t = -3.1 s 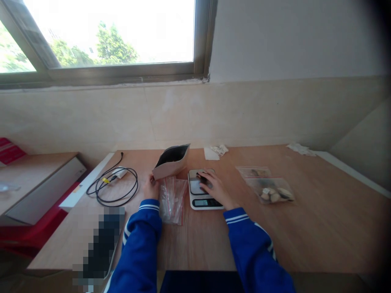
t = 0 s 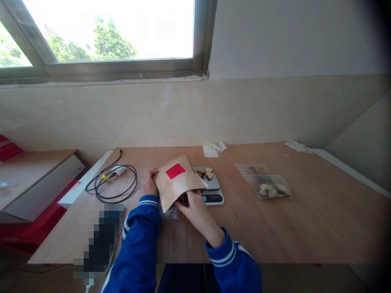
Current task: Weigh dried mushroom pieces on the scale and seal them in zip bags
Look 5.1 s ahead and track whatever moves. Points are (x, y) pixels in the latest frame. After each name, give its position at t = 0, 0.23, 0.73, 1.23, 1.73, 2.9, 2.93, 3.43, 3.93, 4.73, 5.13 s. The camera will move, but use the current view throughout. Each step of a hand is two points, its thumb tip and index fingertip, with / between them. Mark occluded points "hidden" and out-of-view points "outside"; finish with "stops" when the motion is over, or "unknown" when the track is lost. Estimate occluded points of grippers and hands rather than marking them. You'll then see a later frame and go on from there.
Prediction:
brown paper pouch with red label: (177, 181) (176, 179) (174, 169) (173, 165) (173, 165) (176, 173) (176, 173) (174, 172) (176, 173) (177, 176) (174, 172)
handful of brown dried mushroom slices: (184, 199) (184, 196) (206, 180) stops
right hand: (177, 201)/(177, 185) (184, 199)/(177, 189) (204, 187)/(202, 176) (209, 183)/(202, 172) (212, 176)/(212, 168) unknown

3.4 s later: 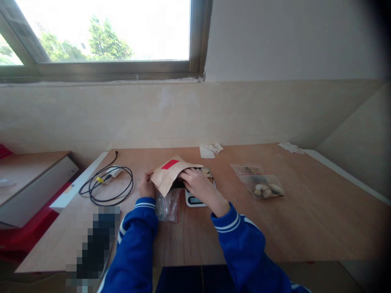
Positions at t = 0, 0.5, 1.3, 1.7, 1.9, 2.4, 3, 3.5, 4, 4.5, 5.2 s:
brown paper pouch with red label: (171, 173) (172, 175) (174, 178) (171, 173) (169, 164) (162, 153) (158, 151) (159, 152) (159, 152) (160, 153) (175, 172)
tan dried mushroom slice: hidden hidden hidden (185, 178) (198, 179) (192, 184) stops
left hand: (154, 177)/(154, 173) (153, 176)/(153, 174) (153, 175)/(153, 174) (153, 177)/(152, 174) (153, 178)/(152, 175) (154, 175)/(151, 176) (151, 172)/(146, 169) (153, 174)/(142, 166) (151, 174)/(143, 168) (161, 176)/(148, 165) (158, 181)/(158, 173)
right hand: (185, 180)/(176, 177) (186, 185)/(178, 177) (182, 194)/(175, 190) (194, 185)/(188, 180) (204, 183)/(199, 179) (195, 190)/(191, 190) (204, 191)/(198, 185) (216, 190)/(210, 185) (217, 192)/(210, 187) (208, 194)/(200, 184) (189, 191)/(182, 177)

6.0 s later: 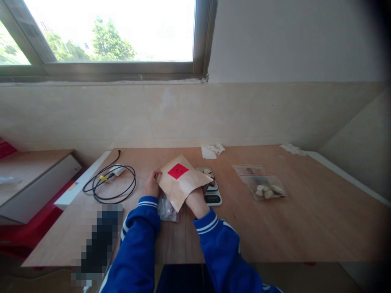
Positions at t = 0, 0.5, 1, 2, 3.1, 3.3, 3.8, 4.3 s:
brown paper pouch with red label: (181, 180) (176, 165) (165, 152) stops
stack of empty clear zip bags: (168, 209) (168, 209) (168, 209) (170, 197) (169, 201) (169, 201) (169, 200) (160, 204)
dark dried mushroom piece: hidden (196, 164) (228, 191) (227, 190) (227, 194) (229, 196) (227, 203) (226, 204)
pale triangular dried mushroom piece: hidden (201, 170) (231, 192) (236, 193) hidden hidden hidden hidden
left hand: (161, 176)/(161, 174) (160, 177)/(160, 173) (160, 173)/(156, 173) (174, 200)/(175, 192) (171, 202)/(168, 200) (165, 200)/(164, 202) (166, 195)/(165, 195) (176, 200)/(171, 194)

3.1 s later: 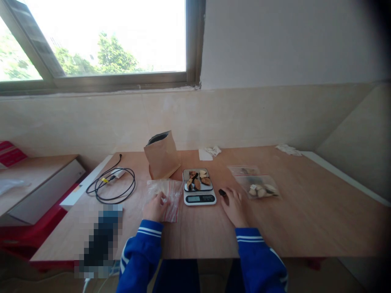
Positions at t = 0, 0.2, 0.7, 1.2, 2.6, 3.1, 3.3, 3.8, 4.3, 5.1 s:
stack of empty clear zip bags: (164, 199) (164, 199) (163, 196) (157, 202) (150, 200) stops
clear zip bag with red seal: hidden hidden hidden hidden (179, 202) (167, 180) (164, 182) (170, 183) (170, 182) (173, 187)
dark dried mushroom piece: (222, 194) (224, 196) (221, 202) stops
left hand: (168, 202)/(165, 200) (162, 200)/(161, 202) (162, 195)/(161, 195) (172, 200)/(168, 195) (162, 196)/(162, 197) (156, 177)/(160, 178) (154, 179)/(157, 181) (159, 178)/(164, 182) (163, 178)/(164, 181) (166, 184)/(166, 181)
right hand: (223, 196)/(220, 189) (224, 200)/(222, 192) (220, 203)/(216, 192) (223, 207)/(219, 199) (197, 200)/(196, 207) (220, 210)/(215, 211) (221, 213)/(217, 214) (219, 214)/(215, 215) (217, 214)/(214, 216) (216, 213)/(212, 214)

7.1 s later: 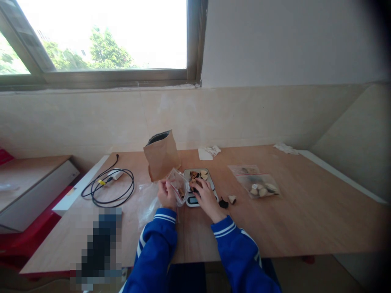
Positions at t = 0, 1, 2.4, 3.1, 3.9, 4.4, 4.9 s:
clear zip bag with red seal: (177, 186) (177, 188) (178, 188) (179, 187) (175, 183) (200, 189) (203, 196)
small bunch of dried mushroom pieces: (199, 175) (199, 175) hidden (198, 174) (178, 185) (200, 190) (201, 196)
handful of brown dried mushroom slices: (195, 186) (182, 178) (180, 188) (181, 188) (176, 183) (202, 191) (205, 200)
right hand: (196, 192)/(190, 186) (185, 182)/(184, 175) (191, 176)/(191, 164) (202, 171)/(203, 164) (181, 199)/(189, 182) (220, 182)/(208, 178) (226, 185)/(215, 177)

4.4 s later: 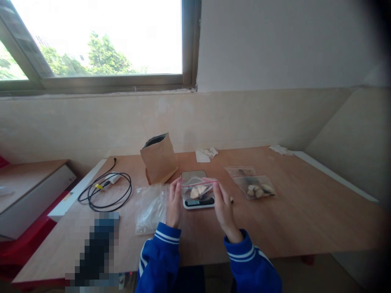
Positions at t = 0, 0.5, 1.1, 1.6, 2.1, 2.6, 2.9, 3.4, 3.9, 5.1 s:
clear zip bag with red seal: (197, 191) (200, 198) (198, 200) (200, 209) stops
small bunch of dried mushroom pieces: (197, 192) (198, 198) (198, 201) (200, 207) (202, 207) (199, 206) (201, 207) (203, 210) stops
handful of brown dried mushroom slices: (199, 194) (202, 202) (202, 205) (201, 214) (202, 213) (199, 214) (201, 216) stops
left hand: (178, 185)/(181, 180) (181, 184)/(180, 185) (176, 188)/(179, 190) (181, 200)/(182, 200) (185, 202)/(186, 199) (180, 202)/(182, 203) (183, 205)/(185, 206) (183, 203)/(184, 204) (181, 202)/(181, 202) (181, 202)/(180, 202)
right hand: (216, 184)/(204, 181) (222, 187)/(212, 179) (219, 189)/(211, 194) (219, 200)/(216, 198) (223, 198)/(217, 198) (222, 201)/(213, 201) (225, 199)/(217, 201) stops

